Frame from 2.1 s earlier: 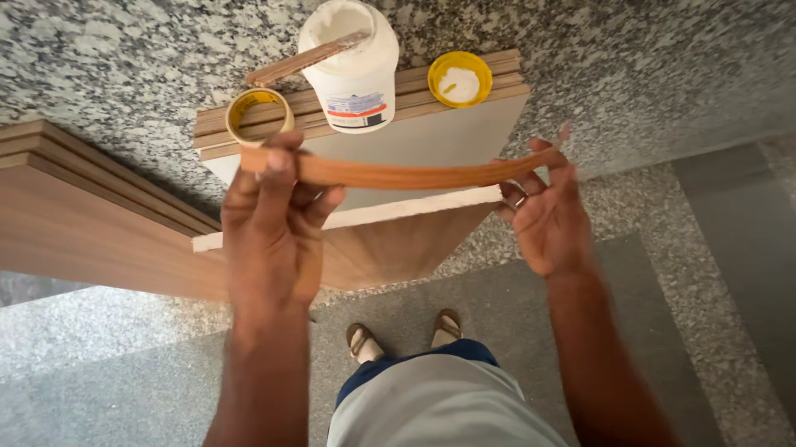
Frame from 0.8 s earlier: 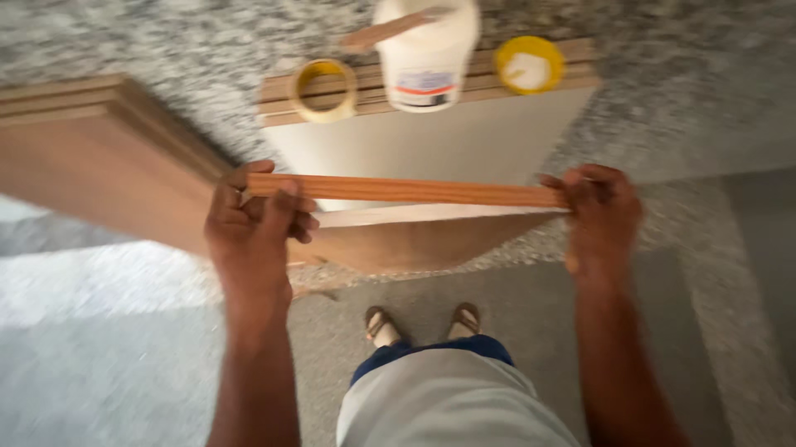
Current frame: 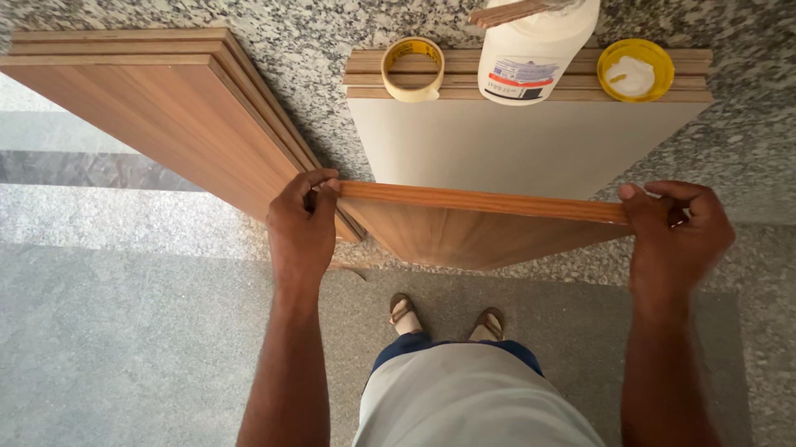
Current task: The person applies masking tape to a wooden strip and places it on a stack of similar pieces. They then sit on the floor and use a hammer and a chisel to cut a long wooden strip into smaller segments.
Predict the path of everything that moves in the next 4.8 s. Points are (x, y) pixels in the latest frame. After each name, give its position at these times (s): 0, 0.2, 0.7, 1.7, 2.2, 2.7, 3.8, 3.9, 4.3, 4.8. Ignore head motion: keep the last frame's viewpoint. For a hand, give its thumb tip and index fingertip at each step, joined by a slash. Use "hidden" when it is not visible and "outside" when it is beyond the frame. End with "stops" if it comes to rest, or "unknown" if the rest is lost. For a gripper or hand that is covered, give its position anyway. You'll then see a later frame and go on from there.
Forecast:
left hand: (332, 182)/(333, 176) (330, 178)/(331, 173) (330, 181)/(334, 177) (372, 206)/(391, 188) (483, 267)/(509, 203) (419, 244)/(397, 173) (508, 283)/(500, 202) (434, 256)/(402, 183) (370, 239)/(339, 184) (383, 242)/(356, 184)
right hand: (628, 195)/(644, 198) (628, 195)/(640, 201) (600, 231)/(610, 204) (601, 228)/(611, 202) (600, 236)/(610, 207) (602, 227)/(612, 201) (593, 235)/(604, 211) (591, 235)/(604, 210) (588, 239)/(599, 214) (443, 288)/(474, 208)

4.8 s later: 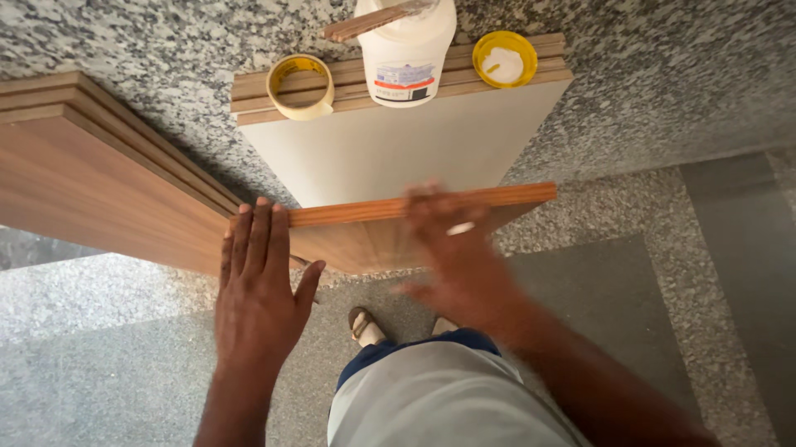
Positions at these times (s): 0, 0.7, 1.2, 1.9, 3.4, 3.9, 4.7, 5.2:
orange wooden edge strip: (396, 207) (399, 200) (389, 191) (389, 202) (393, 211) (402, 211) (393, 212) (394, 211)
left hand: (321, 262)/(277, 210) (317, 256)/(275, 204) (406, 255)/(388, 190) (246, 231)/(241, 211) (293, 268)/(239, 208) (275, 261)/(270, 204) (295, 257)/(273, 206) (258, 237)/(254, 213)
right hand: (394, 292)/(402, 205) (496, 238)/(541, 163) (413, 248)/(400, 181) (540, 200)/(543, 174) (433, 242)/(436, 168) (311, 248)/(304, 177) (539, 212)/(537, 157) (521, 212)/(521, 185)

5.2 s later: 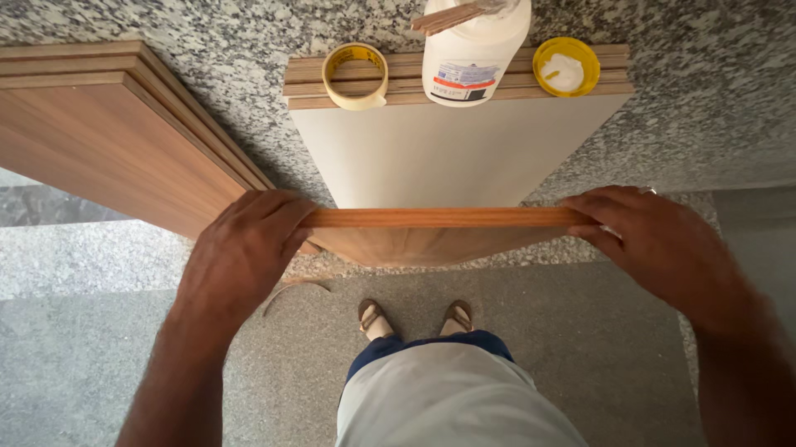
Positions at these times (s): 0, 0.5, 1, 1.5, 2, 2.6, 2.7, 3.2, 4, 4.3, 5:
orange wooden edge strip: (445, 217) (446, 217) (442, 226) (384, 251) stops
wood-grain laminated panel: (433, 245) (433, 245) (398, 260) (366, 276) stops
roll of masking tape: (354, 76) (354, 76) (343, 71) (296, 270) (282, 281) (276, 283) (280, 282) (307, 282) (251, 302) (241, 242) (267, 255)
left hand: (311, 230)/(309, 206) (319, 228)/(314, 187) (339, 104)/(332, 82) (331, 297)/(307, 270) (298, 279)/(311, 303) (286, 291)/(304, 299) (289, 290)/(307, 299) (299, 257)/(323, 284) (233, 259)/(276, 285) (232, 183)/(274, 225) (275, 278)/(288, 270)
right hand: (573, 231)/(573, 203) (568, 234)/(570, 206) (374, 253)/(371, 187) (305, 258)/(294, 230) (284, 198)/(298, 199) (281, 204)/(300, 198) (282, 203)/(302, 199) (297, 233)/(313, 239) (298, 224)/(305, 221) (302, 220)/(317, 217) (326, 156)/(300, 208)

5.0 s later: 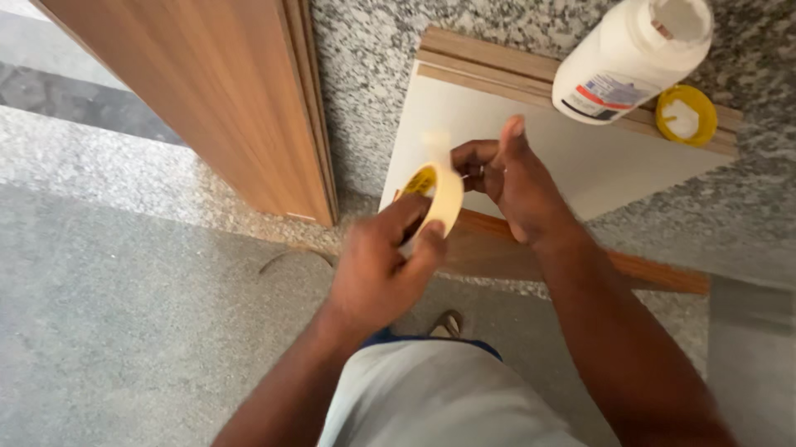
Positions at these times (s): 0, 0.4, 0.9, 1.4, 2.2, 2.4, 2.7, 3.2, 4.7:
wood-grain laminated panel: (504, 255) (504, 255) (504, 255) (504, 255) (460, 258) (460, 256) (534, 250) (512, 265) (506, 244)
roll of masking tape: (429, 202) (411, 252) (386, 250) (392, 245) (399, 237) (400, 238) (402, 233) (435, 237) (443, 234)
left hand: (434, 227)/(435, 224) (426, 276)/(417, 258) (400, 251)/(394, 267) (392, 229)/(397, 255) (400, 219)/(407, 246) (399, 214)/(407, 241) (390, 222)/(407, 242) (440, 271)/(448, 257) (448, 200)/(451, 233)
right hand: (515, 124)/(445, 168) (435, 165)/(436, 169) (411, 161)/(416, 169) (399, 182)/(412, 197) (402, 210)/(416, 199) (392, 208)/(412, 185) (395, 212)/(426, 190) (448, 231)/(442, 173) (461, 205)/(473, 187)

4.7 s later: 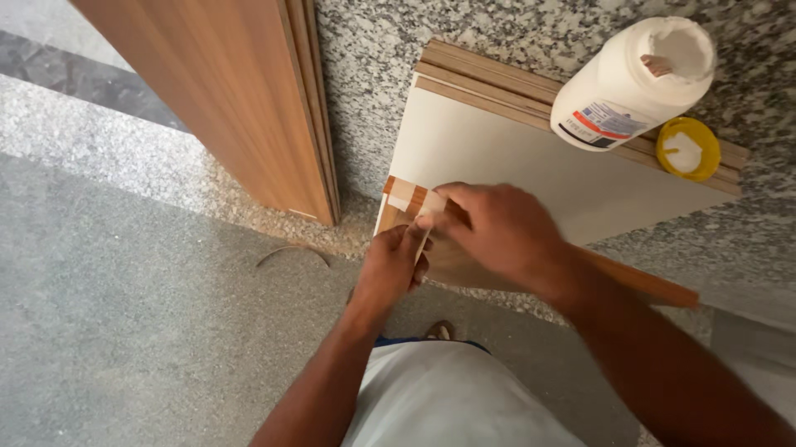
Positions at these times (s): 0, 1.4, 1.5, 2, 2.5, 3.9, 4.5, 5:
wood-grain laminated panel: (479, 269) (517, 273) (517, 273) (517, 273) (488, 273) (545, 277) (545, 277) (522, 288)
roll of masking tape: (417, 252) (447, 255) (451, 256) (451, 269) (450, 266) (497, 266) (491, 286) (488, 293)
left hand: (424, 219)/(427, 252) (457, 264)/(460, 285) (455, 261)/(464, 283) (458, 242)/(459, 278) (454, 239)/(459, 272) (502, 274)/(504, 296) (499, 261)/(500, 282) (490, 267)/(495, 290)
right hand: (433, 226)/(451, 207) (479, 190)/(484, 187) (478, 185)/(484, 188) (460, 216)/(457, 218) (455, 238)/(481, 225) (528, 203)/(531, 206) (494, 238)/(489, 235) (503, 268)/(524, 249)

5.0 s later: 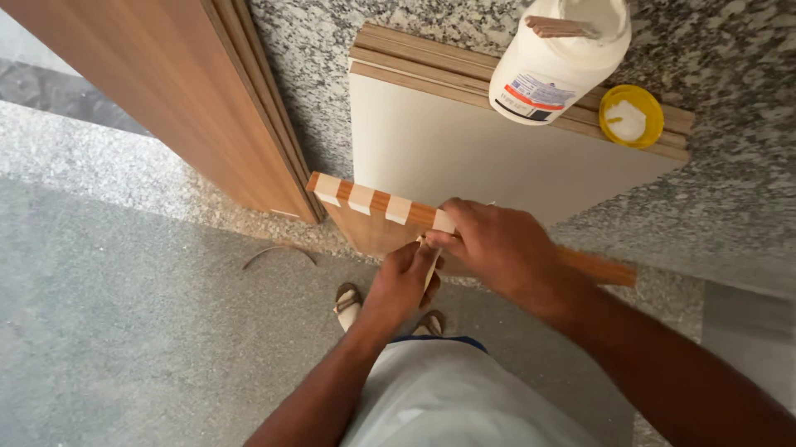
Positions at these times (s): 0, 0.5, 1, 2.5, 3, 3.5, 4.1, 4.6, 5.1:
wood-grain laminated panel: (448, 258) (433, 245) (443, 237) (433, 251) (448, 249) (461, 255) (461, 255) (461, 255) (479, 256)
roll of masking tape: (429, 268) (432, 293) (480, 271) (473, 286) (498, 308) (531, 289) (529, 285) (532, 289) (529, 278)
left hand: (428, 242)/(438, 265) (443, 278)/(433, 264) (494, 293)/(491, 297) (481, 252)/(485, 282) (506, 285)/(513, 304) (562, 297)/(557, 309) (538, 284)/(545, 307) (540, 257)/(538, 291) (523, 255)/(534, 281)
right hand: (432, 241)/(454, 221) (438, 231)/(460, 200) (496, 234)/(495, 229) (482, 256)/(506, 233) (486, 246)/(505, 212) (566, 231)/(573, 232) (555, 220)/(562, 217) (536, 239)/(516, 225) (543, 256)/(575, 230)

